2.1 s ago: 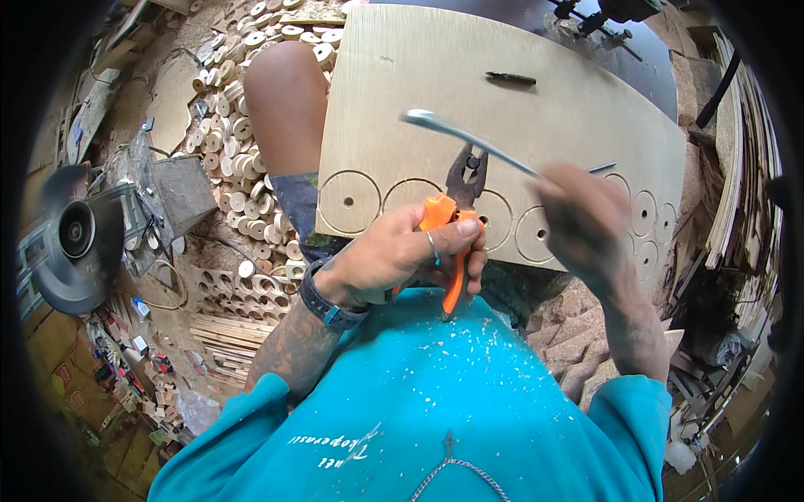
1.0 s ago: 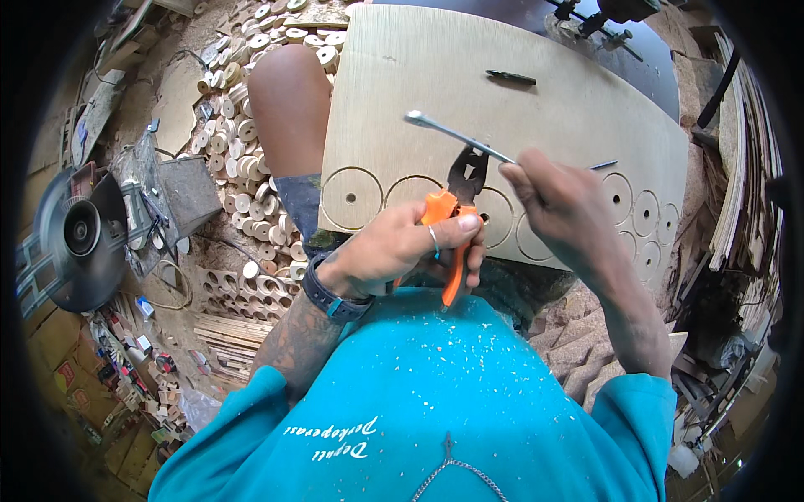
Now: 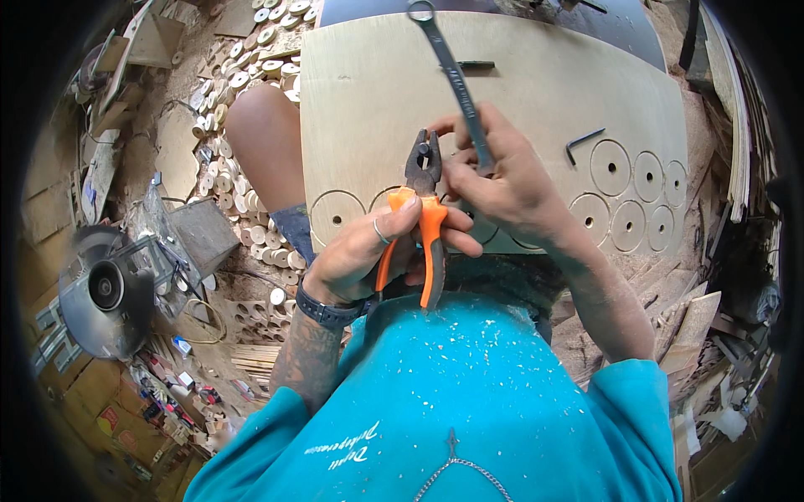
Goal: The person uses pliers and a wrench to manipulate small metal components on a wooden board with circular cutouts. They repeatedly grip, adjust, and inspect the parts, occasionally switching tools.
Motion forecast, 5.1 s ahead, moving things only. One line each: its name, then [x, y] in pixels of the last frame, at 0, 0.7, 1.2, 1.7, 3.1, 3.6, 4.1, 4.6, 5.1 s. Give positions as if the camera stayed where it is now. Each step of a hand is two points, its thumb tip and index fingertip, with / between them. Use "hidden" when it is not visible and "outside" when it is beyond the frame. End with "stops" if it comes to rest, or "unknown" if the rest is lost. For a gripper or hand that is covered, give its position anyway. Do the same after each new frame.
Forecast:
silver combination wrench: [457, 85] [438, 102] [438, 103] [472, 94] [645, 40] [500, 102] [523, 84] [501, 89] [525, 79]
left hand: [406, 192]/[460, 218] [403, 206]/[456, 217] [404, 199]/[465, 221] [420, 203]/[457, 240] [430, 204]/[454, 235] [431, 202]/[455, 239] [436, 203]/[454, 241] [441, 197]/[456, 234] [440, 193]/[455, 230]
right hand: [451, 164]/[454, 146] [439, 162]/[439, 148] [445, 170]/[457, 159] [470, 153]/[475, 142] [516, 165]/[503, 146] [527, 155]/[522, 144] [527, 158]/[529, 139] [519, 139]/[542, 142] [533, 132]/[533, 133]

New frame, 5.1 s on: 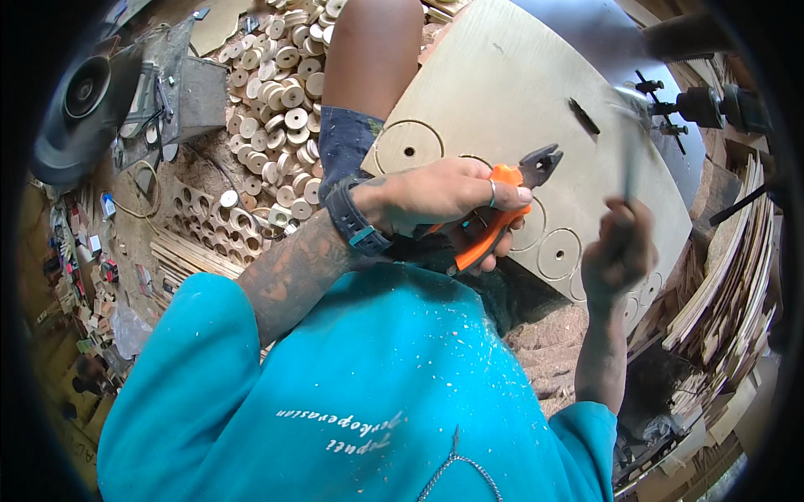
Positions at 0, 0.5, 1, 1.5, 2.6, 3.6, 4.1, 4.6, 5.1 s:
orange-handled pliers: [513, 190] [506, 180] [463, 143] [492, 183] [477, 168] [469, 146] [472, 162] [471, 160] [457, 158]
silver combination wrench: [629, 163] [641, 164] [651, 170] [606, 160] [587, 111] [621, 147] [541, 144] [557, 146] [573, 137]
long black twist drill bit: [548, 159] [529, 141] [511, 126] [530, 151] hidden [514, 127] [512, 128] [511, 126] [505, 123]
left hand: [529, 194]/[512, 229] [510, 164]/[513, 214] [458, 105]/[483, 156] [509, 182]/[493, 199] [487, 151]/[477, 179] [470, 106]/[479, 161] [480, 139]/[468, 175] [477, 132]/[468, 173] [456, 126]/[459, 170]
right hand: [611, 198]/[607, 197] [631, 203]/[615, 188] [659, 196]/[642, 186] [596, 219]/[611, 200] [570, 180]/[570, 172] [624, 177]/[609, 168] [544, 179]/[551, 161] [556, 176]/[569, 157] [578, 160]/[582, 152]

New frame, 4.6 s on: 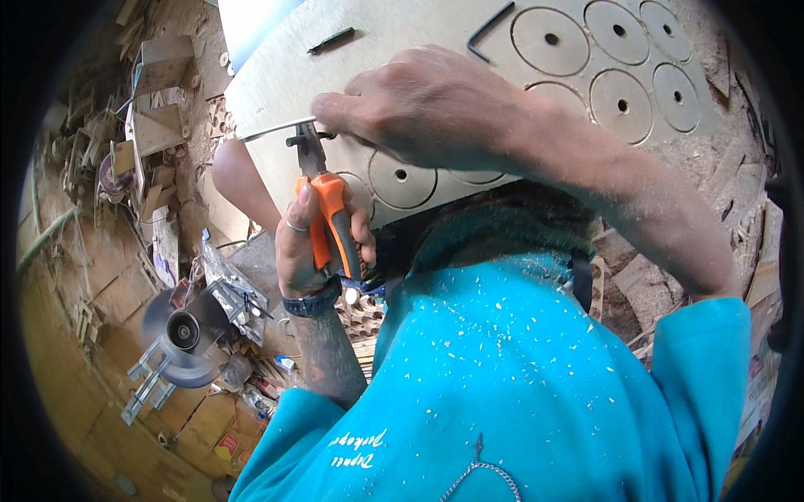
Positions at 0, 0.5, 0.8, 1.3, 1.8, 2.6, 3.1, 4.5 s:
orange-handled pliers: [322, 191] [297, 215] [295, 226] [299, 273] [231, 303] [360, 206] [379, 204] [336, 228]
silver combination wrench: [312, 119] [352, 62] [352, 71] stops
long black twist drill bit: [310, 138] [293, 154] [286, 156] [273, 199] [205, 233] [332, 151] [359, 144] [300, 157]
left hand: [287, 187]/[342, 191] [272, 207]/[309, 217] [260, 217]/[305, 230] [261, 263]/[314, 287] [229, 295]/[244, 317] [367, 214]/[377, 190] [379, 204]/[399, 197] [327, 236]/[360, 217]
right hand: [354, 121]/[325, 108] [379, 63]/[377, 51] [312, 166]/[293, 121] [291, 209]/[296, 175] [374, 127]/[341, 105] [348, 173]/[321, 148] [360, 163]/[357, 144] [303, 173]/[291, 148]

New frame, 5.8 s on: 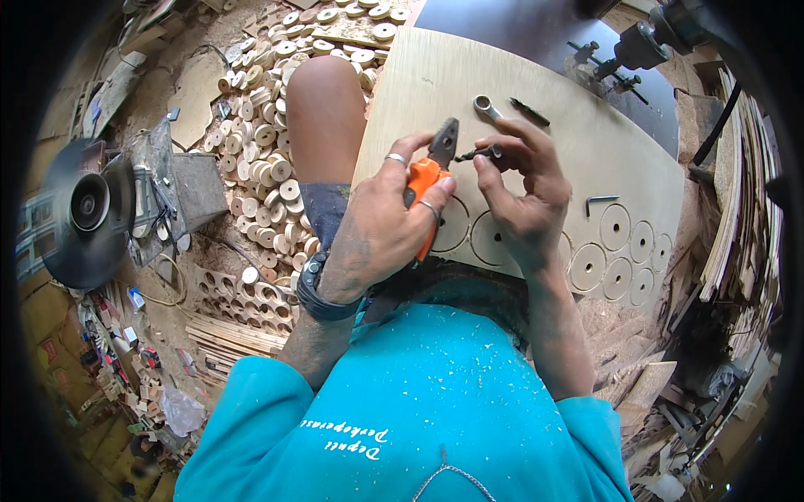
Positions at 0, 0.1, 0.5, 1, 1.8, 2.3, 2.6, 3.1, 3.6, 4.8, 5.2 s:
orange-handled pliers: [427, 179] [440, 176] [472, 174] [501, 196] [527, 194] [521, 192] [517, 193] [514, 195] [499, 209] [478, 217] [506, 209]
long black twist drill bit: [479, 154] [481, 160] [475, 130] [478, 133] [465, 163] [464, 163] [457, 168] [457, 169] [464, 163] hidden [465, 166]
left hand: [445, 183]/[430, 144] [465, 184]/[452, 128] [480, 154]/[475, 143] [489, 164]/[490, 143] [469, 168]/[466, 158] [465, 170]/[465, 157] [466, 173]/[466, 161] [464, 170]/[464, 158] [466, 171]/[467, 157] [462, 176]/[465, 162] [466, 170]/[467, 155]
right hand: [481, 162]/[489, 131] [483, 167]/[493, 142] [476, 207]/[503, 144] [464, 250]/[485, 174] [529, 224]/[523, 160] [516, 230]/[500, 172] [514, 228]/[497, 167] [510, 235]/[489, 170] [504, 235]/[506, 169] [472, 230]/[475, 202] [487, 210]/[489, 189]

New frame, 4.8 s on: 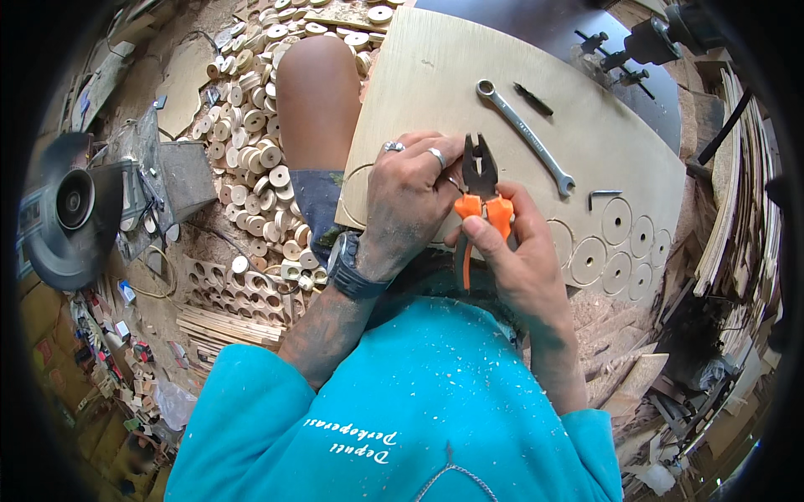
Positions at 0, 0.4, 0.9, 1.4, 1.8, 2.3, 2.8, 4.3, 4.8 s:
orange-handled pliers: [482, 208] [511, 201] [534, 178] [534, 188] [502, 195] [508, 195] [507, 202] [500, 207] [483, 213]
right hand: [477, 223]/[478, 192] [492, 202]/[492, 179] [508, 197]/[529, 150] [506, 200]/[532, 149] [492, 217]/[505, 172] [489, 208]/[513, 151] [497, 220]/[508, 165] [496, 212]/[482, 179] [488, 217]/[469, 187]

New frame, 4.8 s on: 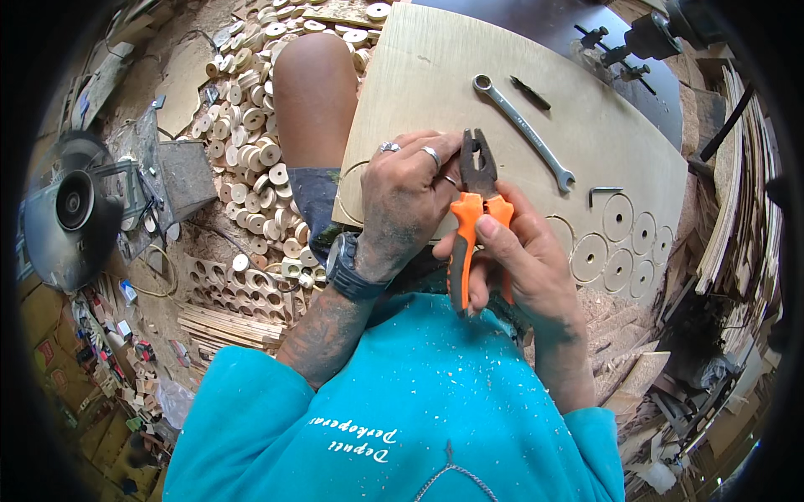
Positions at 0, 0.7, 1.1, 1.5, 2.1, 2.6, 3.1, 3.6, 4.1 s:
orange-handled pliers: [481, 210] [472, 207] [468, 205] [471, 201] [460, 203] [448, 200] [455, 206] stops
left hand: [460, 163]/[461, 143] [456, 167]/[463, 140] [426, 194]/[403, 151] [440, 239]/[463, 236] [425, 220]/[465, 234] [412, 208]/[450, 222] [421, 214]/[458, 234] [417, 217]/[424, 271] [408, 212]/[455, 223]
right hand: [486, 214]/[467, 184] [477, 209]/[456, 187] [473, 206]/[451, 184] [473, 197]/[452, 186] [460, 203]/[436, 191] [493, 170]/[483, 138] [470, 165]/[456, 137] [459, 159]/[457, 132] [464, 160]/[458, 133]

